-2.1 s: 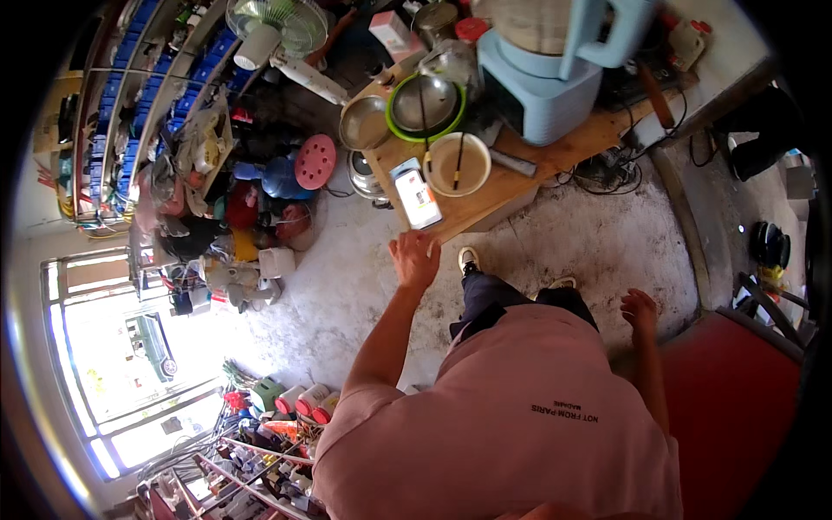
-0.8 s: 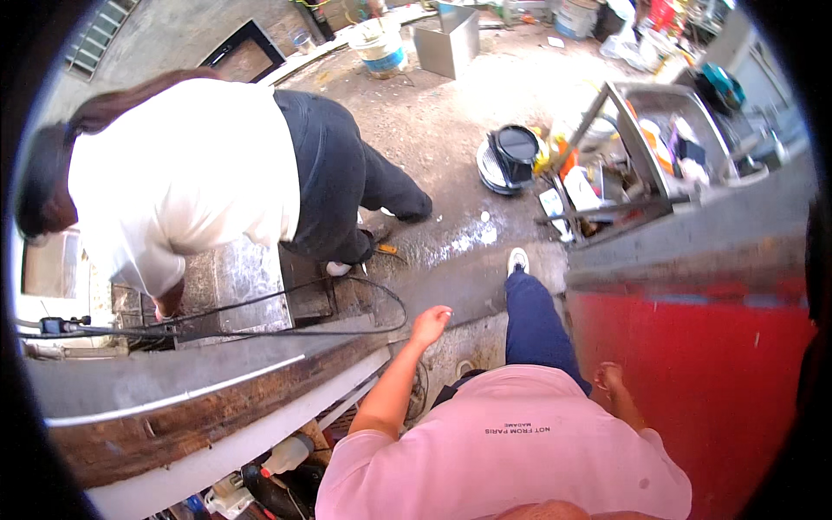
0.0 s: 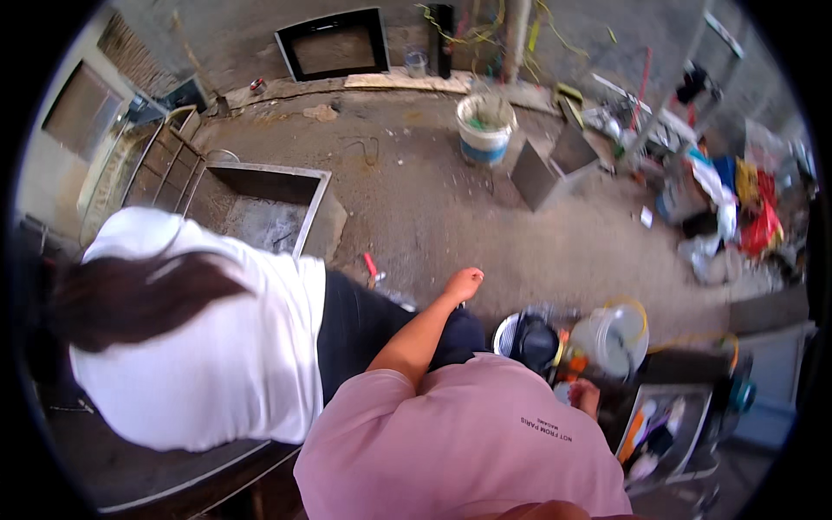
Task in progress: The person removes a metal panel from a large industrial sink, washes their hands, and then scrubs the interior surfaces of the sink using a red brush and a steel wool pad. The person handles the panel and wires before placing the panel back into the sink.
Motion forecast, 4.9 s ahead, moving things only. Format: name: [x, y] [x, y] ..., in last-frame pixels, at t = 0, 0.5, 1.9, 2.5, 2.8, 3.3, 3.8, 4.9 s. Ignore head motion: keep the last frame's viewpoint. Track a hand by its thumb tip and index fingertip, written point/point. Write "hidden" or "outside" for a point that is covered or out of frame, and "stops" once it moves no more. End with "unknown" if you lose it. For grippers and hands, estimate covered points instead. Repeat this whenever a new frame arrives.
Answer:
red and black wires: hidden [136, 222] [136, 222] [130, 227] [139, 192] [145, 167] [142, 148] [126, 121]
left hand: [472, 281]/[473, 280] [397, 179]/[399, 183] [189, 147]/[192, 151] [119, 213]/[122, 222] [126, 186]/[132, 184] [133, 159]/[136, 155] [131, 141]/[134, 137] [116, 108]/[120, 106]
right hand: [578, 381]/[574, 382] [568, 199]/[569, 204] [260, 64]/[261, 65] [195, 79]/[195, 80] [169, 96]/[170, 98] [152, 103]/[150, 105] [135, 127]/[128, 133] [116, 113]/[122, 112]

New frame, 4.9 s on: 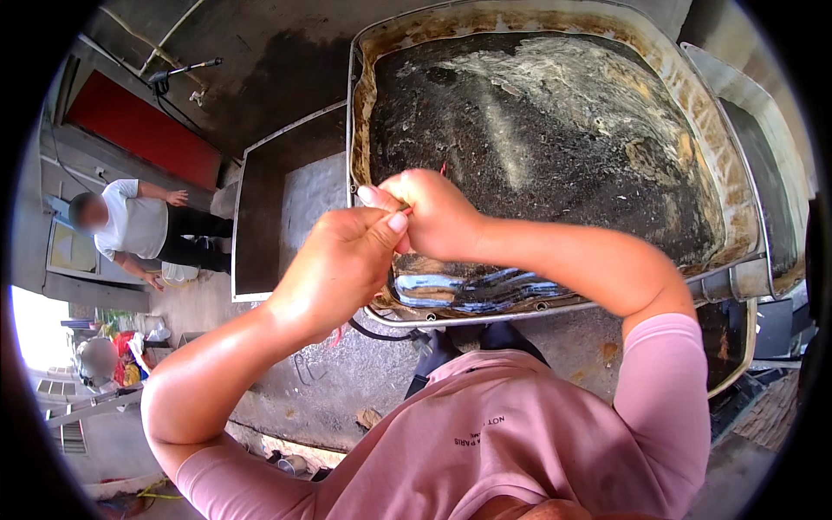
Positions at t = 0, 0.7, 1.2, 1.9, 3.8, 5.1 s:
metal range hood with white triangular side panel: hidden hidden outside [473, 193] [464, 218] [507, 196]
red and black wires: [390, 227] [268, 483] hidden [207, 372] [255, 398] [459, 276]
left hand: [402, 214]/[398, 253] [156, 434]/[276, 460] unknown
right hand: [359, 193]/[389, 237] [163, 273]/[306, 304] unknown

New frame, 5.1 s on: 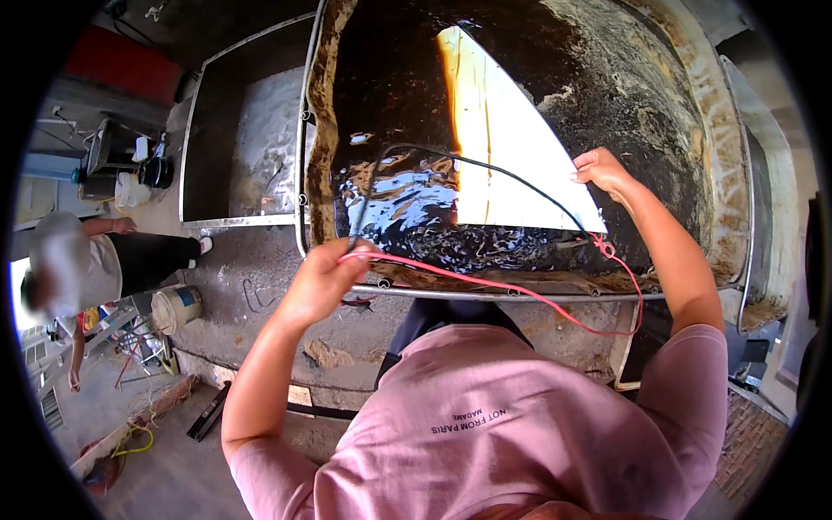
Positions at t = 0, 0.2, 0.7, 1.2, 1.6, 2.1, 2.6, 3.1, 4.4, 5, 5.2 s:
metal range hood with white triangular side panel: [510, 149] [518, 149] [552, 152] [571, 148] [568, 136] [576, 149] [576, 182] [600, 271] [630, 409] [659, 427] [661, 437]
red and black wires: [449, 270] [487, 264] [537, 222] [555, 199] [557, 195] [573, 265] [555, 337] [536, 380] [500, 412] [525, 325] [532, 352]
left hand: [365, 256]/[373, 262] [426, 248]/[433, 260] [488, 210]/[483, 216] [510, 197]/[498, 210] [509, 193]/[501, 211] [489, 237]/[492, 226] [446, 272]/[455, 242] [430, 303]/[441, 266] [400, 431]/[401, 393] unknown
right hand: [572, 177]/[573, 169] [601, 180]/[600, 169] [626, 189]/[619, 184] [629, 187]/[625, 185] [643, 172]/[637, 172] [677, 167]/[669, 166] [695, 182]/[695, 171] [707, 289]/[711, 261] [643, 448]/[660, 429] [626, 464]/[646, 447] [624, 464]/[643, 451]

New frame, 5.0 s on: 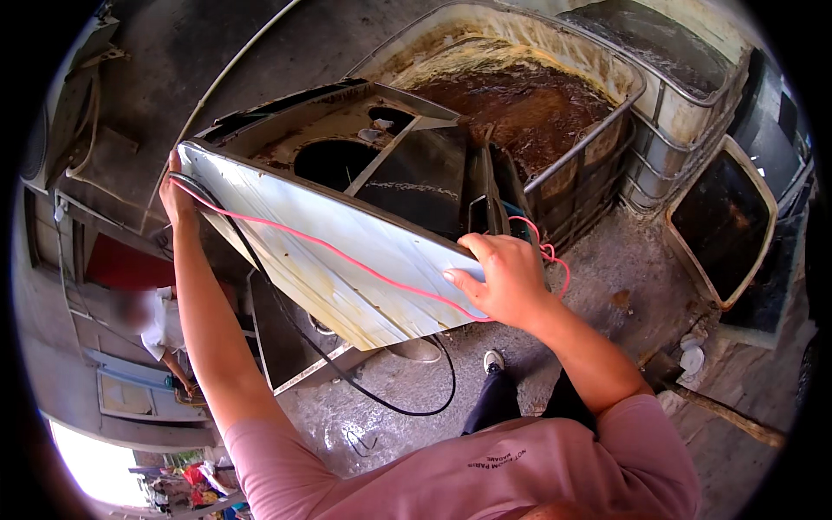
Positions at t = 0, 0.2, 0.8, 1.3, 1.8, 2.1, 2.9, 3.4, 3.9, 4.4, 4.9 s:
metal range hood with white triangular side panel: [354, 214] [355, 215] [417, 209] [452, 191] [439, 199] [468, 206] [560, 164] [577, 138] [585, 120] [592, 115] [614, 109]
red and black wires: [325, 250] [325, 255] [362, 293] [367, 384] [346, 379] [365, 396] [437, 321] [459, 260] [482, 229] [500, 224] [565, 198]
left hand: [174, 153]/[187, 156] [176, 148]/[190, 164] [141, 177]/[172, 200] [114, 266]/[139, 219] [136, 258]/[146, 211] [123, 214]/[128, 181] outside unknown
right hand: [450, 276]/[465, 249] [459, 282]/[472, 256] [534, 274]/[545, 243] [574, 277]/[579, 248] [550, 292]/[562, 263] [564, 304]/[575, 271] [587, 291]/[593, 260] [592, 280]/[594, 253] [600, 268]/[599, 246] [606, 262]/[603, 242] [609, 262]/[606, 241]

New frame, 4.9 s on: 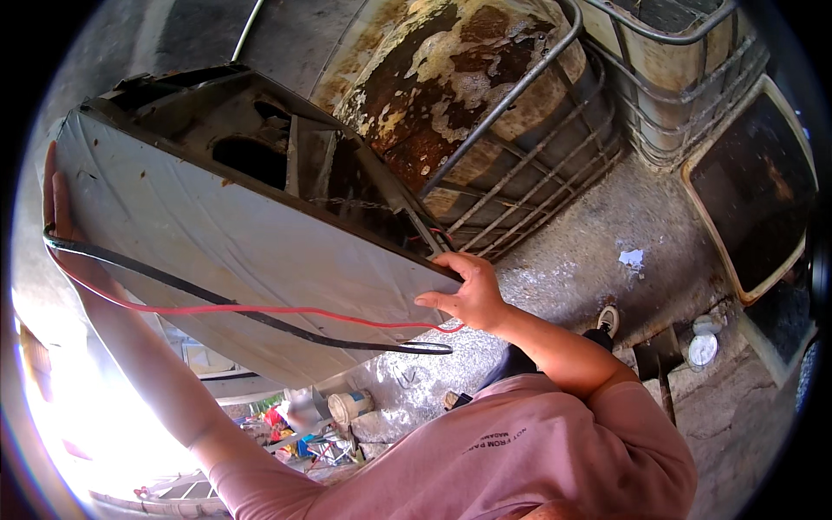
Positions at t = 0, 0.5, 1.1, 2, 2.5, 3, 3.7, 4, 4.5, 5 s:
metal range hood with white triangular side panel: [247, 221] [248, 246] [244, 300] [239, 306] [232, 311] [239, 298] [256, 280] [261, 289] [260, 295] [257, 312]
red and black wires: [234, 308] [237, 339] [273, 382] [257, 371] [240, 356] [253, 348] [267, 364] [278, 353] [287, 319] [281, 330]
left hand: [54, 192]/[59, 145] [73, 249]/[74, 222] [154, 348]/[148, 331] [166, 331]/[165, 318] [159, 319]/[166, 310] [170, 316]/[175, 309] [174, 321]/[178, 313] [183, 311]/[186, 302] [194, 302]/[194, 291] [210, 313]/[211, 306]
right hand: [421, 302]/[432, 273] [409, 308]/[419, 274] [371, 332]/[381, 305] [352, 341]/[358, 322] [350, 340]/[358, 322] [352, 336]/[358, 319] [416, 274]/[414, 257] [403, 268]/[398, 241] [336, 240]/[341, 223] [301, 264]/[308, 251]

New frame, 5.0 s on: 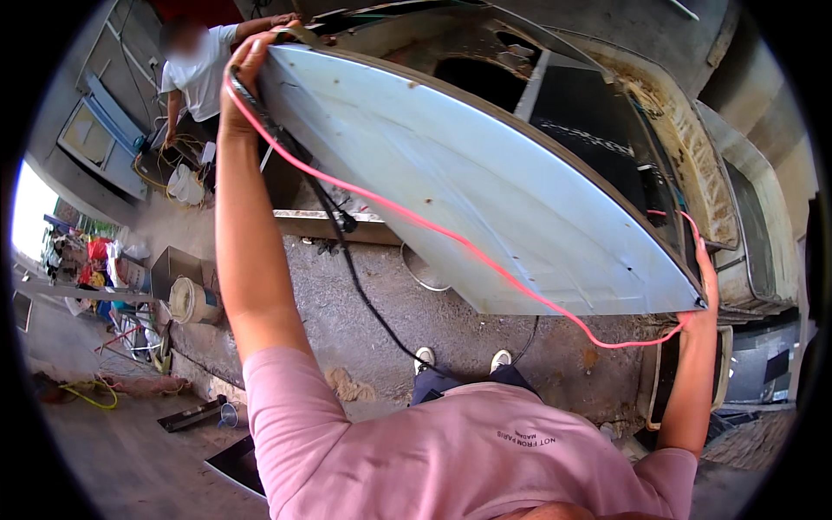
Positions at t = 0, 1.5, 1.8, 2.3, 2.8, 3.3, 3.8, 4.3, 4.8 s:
metal range hood with white triangular side panel: [487, 162] [426, 147] [439, 132] [451, 119] [472, 111] [467, 151] [325, 120] [269, 142] [282, 138]
red and black wires: [397, 214] [391, 275] [398, 266] [407, 277] [417, 298] [426, 303] [392, 283] [329, 242] [309, 208]
left hand: [265, 41]/[282, 32] [284, 176]/[301, 172] [292, 177]/[310, 170] [291, 184]/[317, 172] [301, 206]/[324, 188] [316, 208]/[343, 194] [289, 207]/[315, 191] [252, 219]/[266, 205] [250, 184]/[264, 180]
right hand: [702, 240]/[683, 222] [624, 155]/[617, 150] [659, 151]/[646, 153] [658, 137]/[643, 129] [652, 92]/[651, 121] [628, 24]/[626, 36] outside [241, 70]/[250, 73] [310, 79]/[313, 80]

